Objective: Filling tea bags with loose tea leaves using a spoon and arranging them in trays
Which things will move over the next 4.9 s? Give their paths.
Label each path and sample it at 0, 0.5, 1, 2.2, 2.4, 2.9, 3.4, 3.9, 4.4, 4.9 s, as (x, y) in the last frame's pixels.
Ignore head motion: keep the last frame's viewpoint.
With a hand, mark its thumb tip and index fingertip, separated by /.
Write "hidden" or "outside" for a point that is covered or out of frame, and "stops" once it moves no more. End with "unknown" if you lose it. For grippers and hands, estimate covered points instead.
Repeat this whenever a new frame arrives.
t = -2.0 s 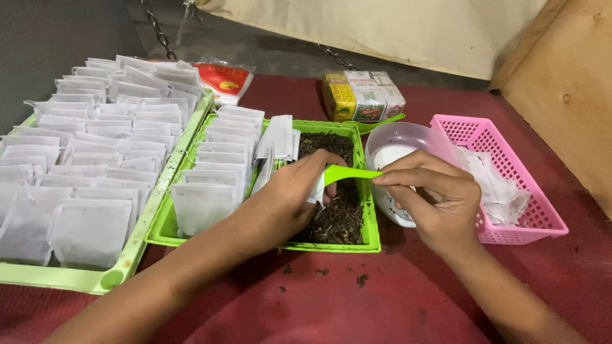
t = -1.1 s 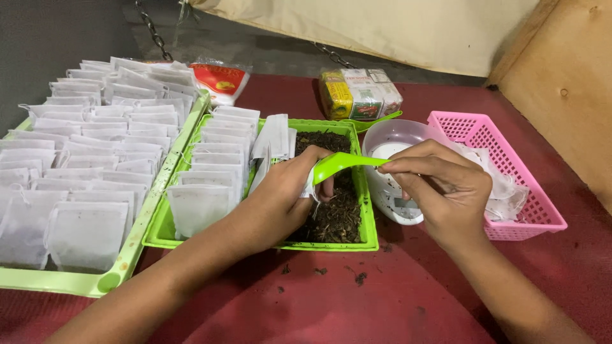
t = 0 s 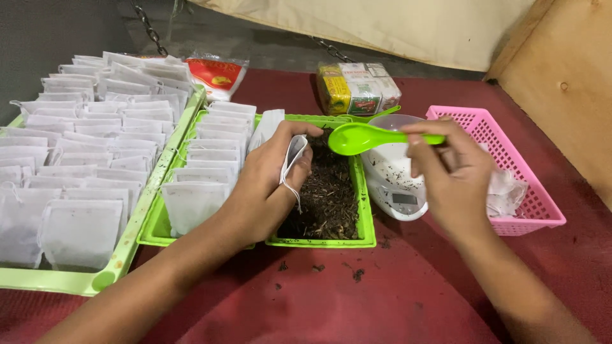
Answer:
green plastic spoon: (371, 138) (344, 165) (343, 172) (345, 140) (344, 138) (345, 170) (370, 175) stops
white drawstring tea bag: (294, 158) (291, 158) (290, 158) (291, 159) (291, 159) (296, 186) (322, 198) (343, 137) (334, 133) (332, 129)
left hand: (307, 155)/(320, 137) (305, 155)/(317, 135) (304, 156)/(316, 134) (306, 155)/(317, 135) (307, 154)/(318, 135) (305, 167)/(343, 150) (308, 179)/(352, 140) (333, 176)/(316, 170) (328, 167)/(327, 155) (327, 165)/(326, 152)
right hand: (412, 137)/(405, 128) (369, 161)/(364, 154) (358, 173)/(357, 169) (391, 147)/(376, 139) (390, 146)/(374, 137) (364, 167)/(367, 137) (337, 215)/(369, 172) (353, 189)/(376, 146) (375, 172)/(375, 147) (362, 181)/(377, 149)

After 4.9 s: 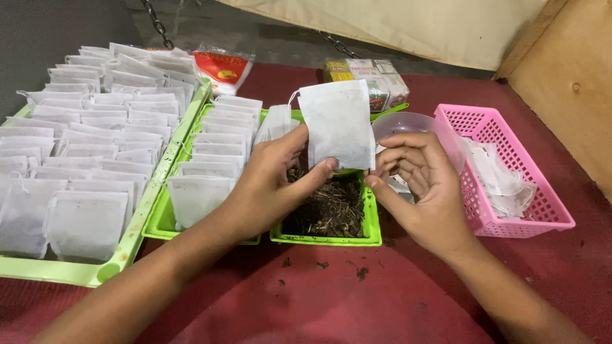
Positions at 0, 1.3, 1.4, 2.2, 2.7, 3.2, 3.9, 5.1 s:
white drawstring tea bag: (338, 126) (365, 165) (378, 152) (411, 139) (407, 146) stops
left hand: (333, 163)/(332, 150) (357, 178)/(349, 171) (368, 169)/(355, 165) (408, 140)/(385, 126) (385, 154)/(381, 142) (380, 158)/(380, 142) (383, 153)/(380, 131) (381, 158)/(382, 140)
right hand: (369, 179)/(384, 147) (375, 176)/(380, 165) (387, 172)/(389, 149) (433, 155)/(434, 128) (436, 154)/(437, 140) (434, 152)/(438, 141) (435, 155)/(439, 142) (430, 158)/(437, 143)

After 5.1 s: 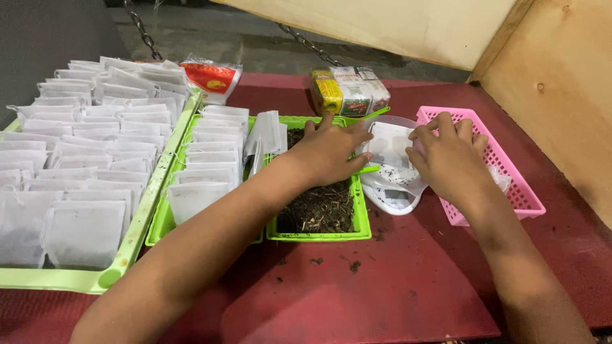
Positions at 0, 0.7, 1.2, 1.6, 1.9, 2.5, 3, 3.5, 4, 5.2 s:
white drawstring tea bag: (390, 144) (390, 144) (390, 144) (390, 144) (390, 144) (390, 144) (388, 145) (376, 126) (249, 139) (229, 134)
left hand: (366, 156)/(368, 139) (366, 157)/(368, 140) (366, 156)/(368, 142) (366, 155)/(368, 138) (366, 156)/(368, 137) (371, 157)/(370, 141) (372, 159)/(371, 123) (387, 136)/(364, 69) (237, 142)/(241, 120) (220, 142)/(220, 126)
right hand: (412, 154)/(417, 140) (410, 155)/(415, 137) (410, 157)/(409, 137) (414, 142)/(414, 134) (414, 150)/(408, 136) (413, 151)/(407, 140) (415, 152)/(404, 145) (399, 122)/(397, 124) (279, 154)/(267, 101) (262, 173)/(247, 152)

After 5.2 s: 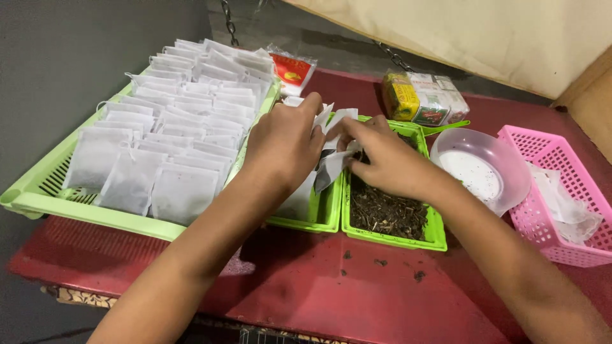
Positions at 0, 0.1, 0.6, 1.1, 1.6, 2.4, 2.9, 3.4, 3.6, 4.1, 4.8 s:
white drawstring tea bag: (320, 124) (322, 134) (324, 155) (324, 156) (317, 159) (323, 158) (323, 158) (323, 158) (323, 158) (323, 158) hidden
white drawstring tea bag: hidden hidden hidden hidden hidden hidden hidden (585, 197) (581, 192) (579, 169) (453, 167)
left hand: (316, 131)/(316, 116) (319, 134)/(319, 121) (322, 141)/(325, 125) (324, 149)/(324, 124) (321, 144)/(319, 126) (338, 137)/(335, 116) (591, 174)/(586, 138) (559, 195)/(561, 177) (560, 179)/(571, 166) (546, 161)/(582, 141) (464, 157)/(453, 156)
right hand: (346, 167)/(335, 144) (352, 163)/(339, 145) (362, 159)/(355, 158) (348, 170)/(332, 169) (322, 185)/(338, 187) (520, 163)/(507, 149) (589, 195)/(559, 189) (578, 207)/(573, 199) (596, 189)/(586, 188) outside/(611, 159) (498, 198)/(502, 177)

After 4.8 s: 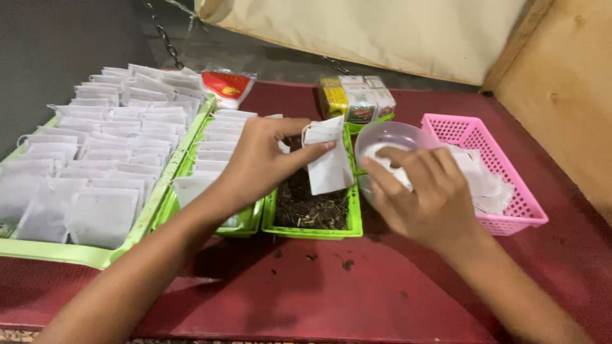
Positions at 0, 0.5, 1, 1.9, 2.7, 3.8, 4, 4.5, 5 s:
green plastic spoon: (360, 173) (360, 173) (360, 173) (360, 173) hidden (331, 178) (335, 186) (334, 175) (342, 163)
white drawstring tea bag: (327, 156) (301, 165) (311, 166) (317, 151) (312, 160) (297, 141) (298, 141) (301, 144) (310, 158)
left hand: (335, 145)/(325, 145) (304, 168)/(305, 153) (298, 169)/(300, 159) (269, 167)/(315, 121) (305, 176)/(309, 135) (303, 165)/(293, 116) (300, 165)/(296, 120) (299, 168)/(299, 115) (306, 177)/(312, 133)
right hand: (374, 178)/(364, 158) (340, 154)/(334, 143) (327, 166)/(322, 160) (342, 162)/(338, 146) (348, 166)/(359, 149) (354, 165)/(354, 163) (357, 168)/(345, 172) (348, 173)/(346, 174) (348, 166)/(349, 163)

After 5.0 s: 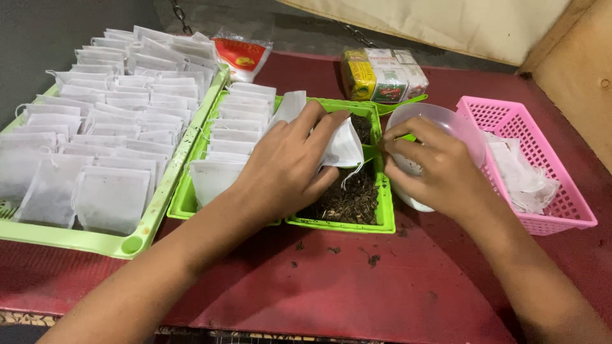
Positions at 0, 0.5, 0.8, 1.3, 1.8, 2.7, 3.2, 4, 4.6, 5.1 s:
green plastic spoon: (375, 151) (386, 137) (389, 134) (395, 139) (367, 150) (367, 162) (356, 165) (333, 171) stops
white drawstring tea bag: (342, 145) (341, 140) (338, 139) (342, 150) (340, 158) (335, 134) (374, 128) (398, 145) (382, 151) (377, 154)
left hand: (336, 166)/(346, 116) (333, 167)/(341, 102) (332, 162)/(344, 99) (337, 174)/(347, 115) (343, 177)/(358, 123) (326, 160)/(356, 99) (359, 177)/(350, 126) (354, 156)/(357, 149) (354, 160)/(341, 157) (347, 144)/(341, 149)
right hand: (383, 156)/(384, 152) (408, 135)/(398, 130) (416, 125)/(409, 124) (423, 125)/(418, 128) (386, 155)/(385, 154) (380, 165)/(383, 163) (370, 160)/(377, 150) (371, 164)/(365, 147) (380, 150)/(380, 148) (370, 162)/(377, 155)

